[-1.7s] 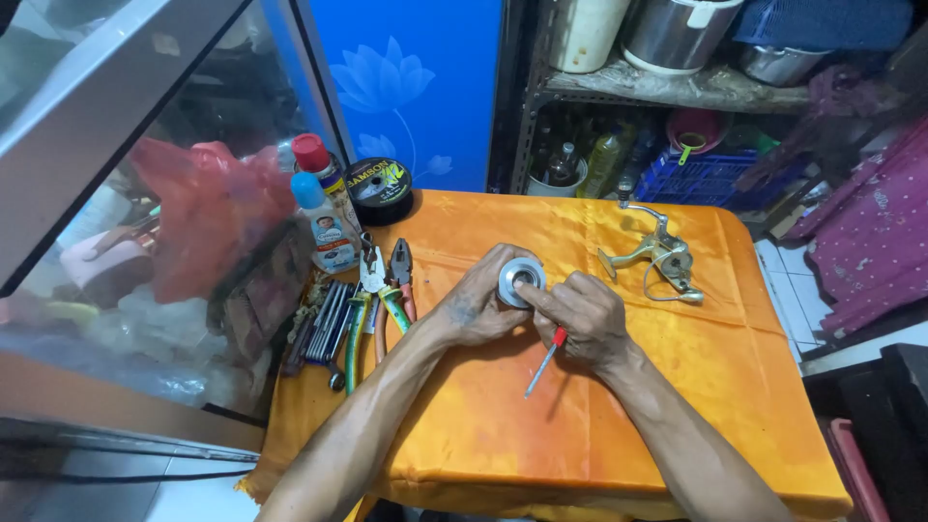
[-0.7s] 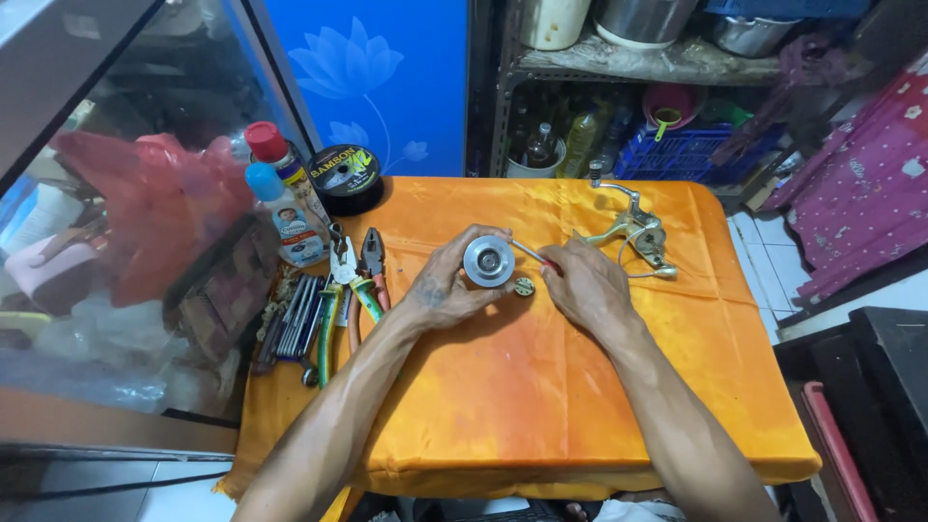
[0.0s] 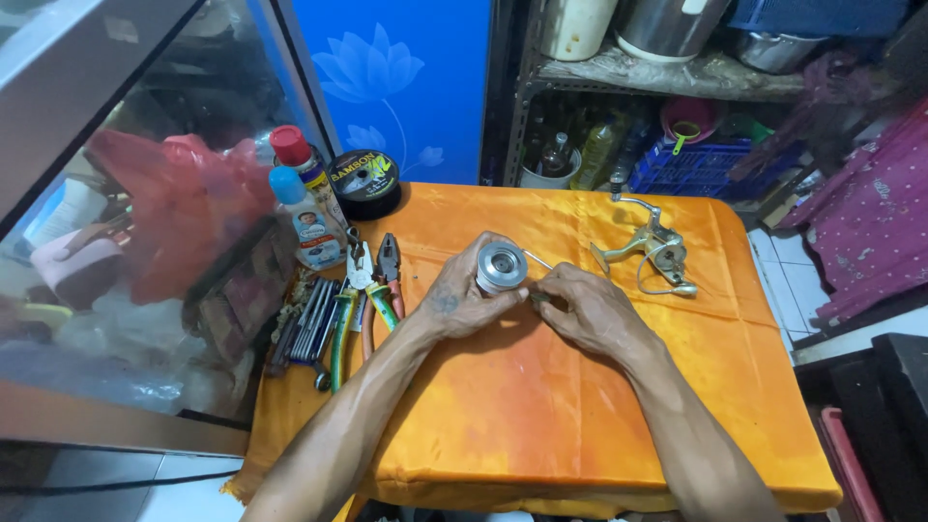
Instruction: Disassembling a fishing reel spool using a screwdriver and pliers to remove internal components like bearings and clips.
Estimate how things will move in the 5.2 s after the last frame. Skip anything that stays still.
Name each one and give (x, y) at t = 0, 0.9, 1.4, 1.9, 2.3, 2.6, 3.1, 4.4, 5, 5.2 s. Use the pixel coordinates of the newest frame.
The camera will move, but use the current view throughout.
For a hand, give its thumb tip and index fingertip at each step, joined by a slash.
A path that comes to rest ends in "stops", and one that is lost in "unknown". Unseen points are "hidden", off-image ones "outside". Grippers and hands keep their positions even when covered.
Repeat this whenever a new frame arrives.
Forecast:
silver fishing reel spool: (500, 265) (508, 282) stops
small round drag knob: (534, 296) (515, 281) stops
left hand: (525, 293)/(517, 251) (520, 310)/(527, 262) (519, 314)/(530, 263) (523, 313)/(531, 265) (526, 307)/(528, 262) (519, 307)/(525, 262) (521, 314)/(530, 266) (503, 309)/(523, 267) (504, 309)/(521, 264) (497, 306)/(519, 263)
right hand: (540, 308)/(536, 298) (519, 294)/(517, 271) (526, 286)/(515, 280) (520, 286)/(519, 272) (521, 284)/(520, 268) (527, 288)/(513, 276) (523, 290)/(518, 277) (524, 291)/(523, 288) (522, 292)/(518, 280) (525, 286)/(524, 298)

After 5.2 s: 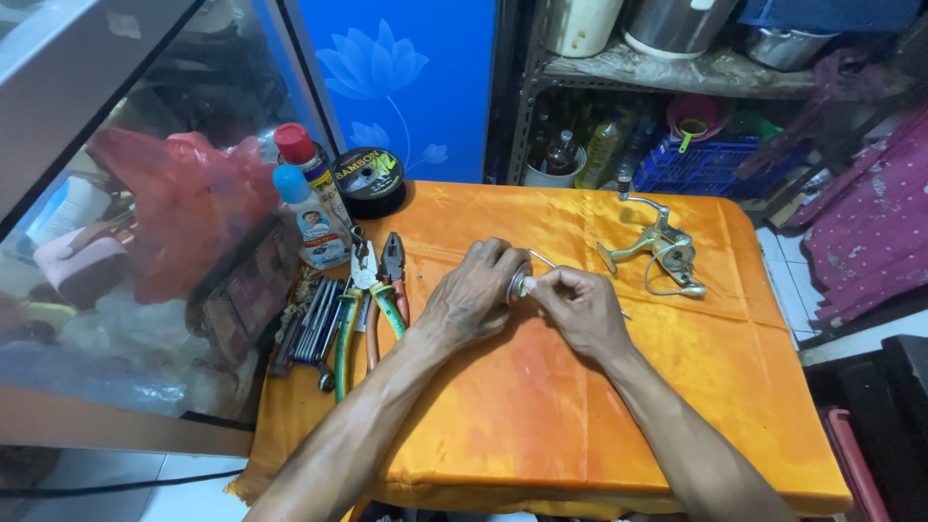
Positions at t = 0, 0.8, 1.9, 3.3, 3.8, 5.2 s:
left hand: (502, 307)/(525, 263) (509, 305)/(525, 257) (510, 300)/(523, 243) (504, 307)/(517, 239) (507, 306)/(520, 241) (519, 274)/(521, 264)
right hand: (531, 287)/(530, 299) (528, 282)/(531, 269) (531, 282)/(533, 296) (527, 294)/(521, 280) (527, 285)/(530, 292) (525, 290)/(527, 300)

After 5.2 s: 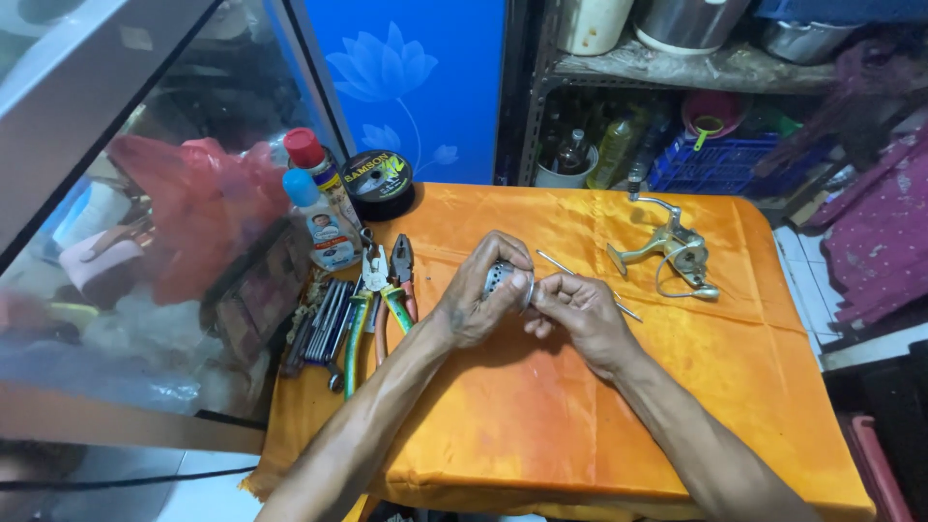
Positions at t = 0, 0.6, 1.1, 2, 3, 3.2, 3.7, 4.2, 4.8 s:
silver fishing reel spool: (509, 284) (504, 275) (503, 276) (506, 277) (503, 274) (503, 276) (500, 273) (498, 272) (483, 267)
left hand: (525, 276)/(528, 266) (505, 245)/(519, 250) (502, 242)/(515, 247) (507, 249)/(522, 250) (533, 300)/(528, 248) (529, 305)/(529, 246) (525, 300)/(526, 242) (523, 299)/(522, 236) (472, 237)/(502, 224)
right hand: (533, 292)/(534, 302) (525, 290)/(529, 278) (525, 292)/(533, 272) (528, 288)/(530, 289) (533, 288)/(535, 291) (539, 282)/(540, 272) (533, 287)/(534, 279) (544, 281)/(546, 280) (554, 281)/(540, 282)

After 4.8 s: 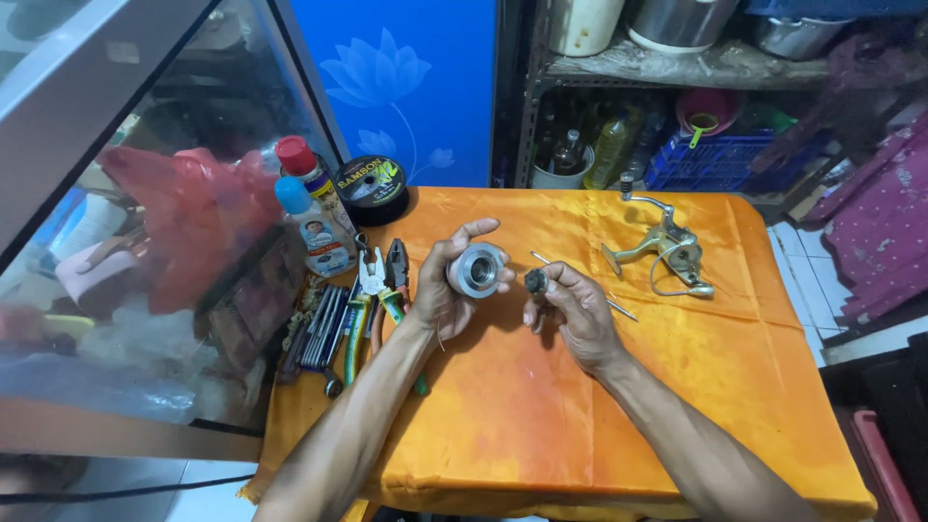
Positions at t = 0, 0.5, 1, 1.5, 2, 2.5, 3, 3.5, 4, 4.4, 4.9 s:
silver fishing reel spool: (477, 270) (477, 277) (491, 288) (495, 288) (497, 287) (494, 271) (492, 267) (495, 275) (503, 286) stops
left hand: (464, 241)/(495, 226) (462, 243)/(499, 247) (479, 254)/(513, 258) (481, 254)/(513, 259) (482, 256)/(514, 259) (474, 249)/(503, 250) (475, 244)/(503, 254) (481, 249)/(516, 261) (489, 256)/(532, 256) stops
right hand: (547, 282)/(534, 284) (550, 288)/(539, 288) (548, 288)/(540, 290) (542, 290)/(532, 294) (541, 290)/(533, 292) (547, 280)/(538, 281) (557, 276)/(547, 275) (554, 275)/(547, 276) (551, 280)/(549, 270) (549, 277)/(546, 252) (543, 281)/(543, 253)

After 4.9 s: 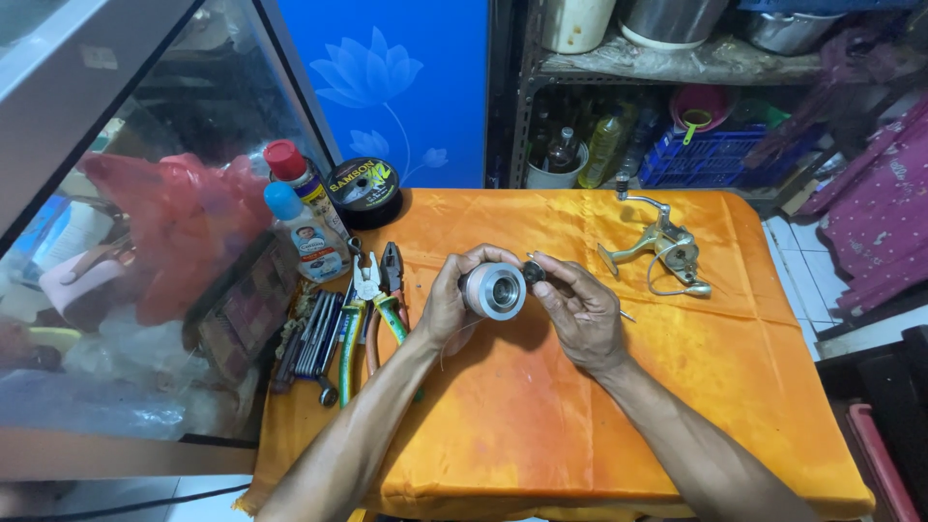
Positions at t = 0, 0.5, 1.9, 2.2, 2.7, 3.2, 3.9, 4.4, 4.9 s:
small round drag knob: (532, 273) (530, 279) (527, 298) (530, 291) (535, 279) (534, 283) (516, 283) (514, 289) (522, 285)
left hand: (480, 259)/(521, 257) (478, 259)/(511, 257) (479, 258)/(512, 270) (478, 258)/(508, 269) (492, 258)/(522, 288) (496, 266)/(518, 300) (479, 257)/(508, 264) (476, 257)/(501, 258) (476, 261)/(502, 254)
right hand: (539, 284)/(539, 256) (536, 292)/(543, 266) (525, 312)/(539, 284) (526, 303)/(543, 272) (531, 292)/(547, 261) (530, 297)/(545, 267) (515, 303)/(519, 292) (523, 294)/(525, 283) (527, 290)/(532, 275)

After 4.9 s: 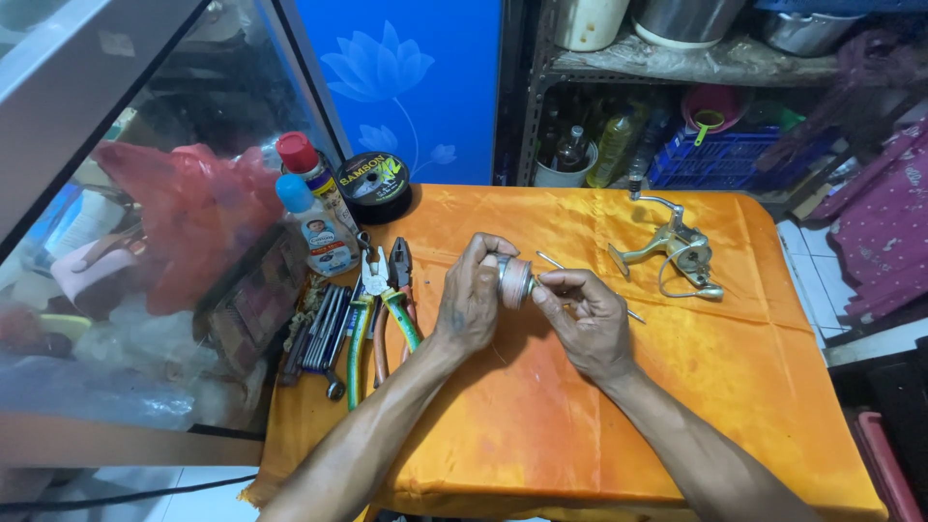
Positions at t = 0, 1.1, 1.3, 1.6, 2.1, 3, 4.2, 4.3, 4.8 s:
right hand: (538, 290)/(543, 275) (537, 286)/(533, 294) (538, 286)/(536, 286) (535, 288)/(538, 281) (533, 294)/(535, 290) (529, 301)/(527, 301) (517, 295)/(522, 277) stops

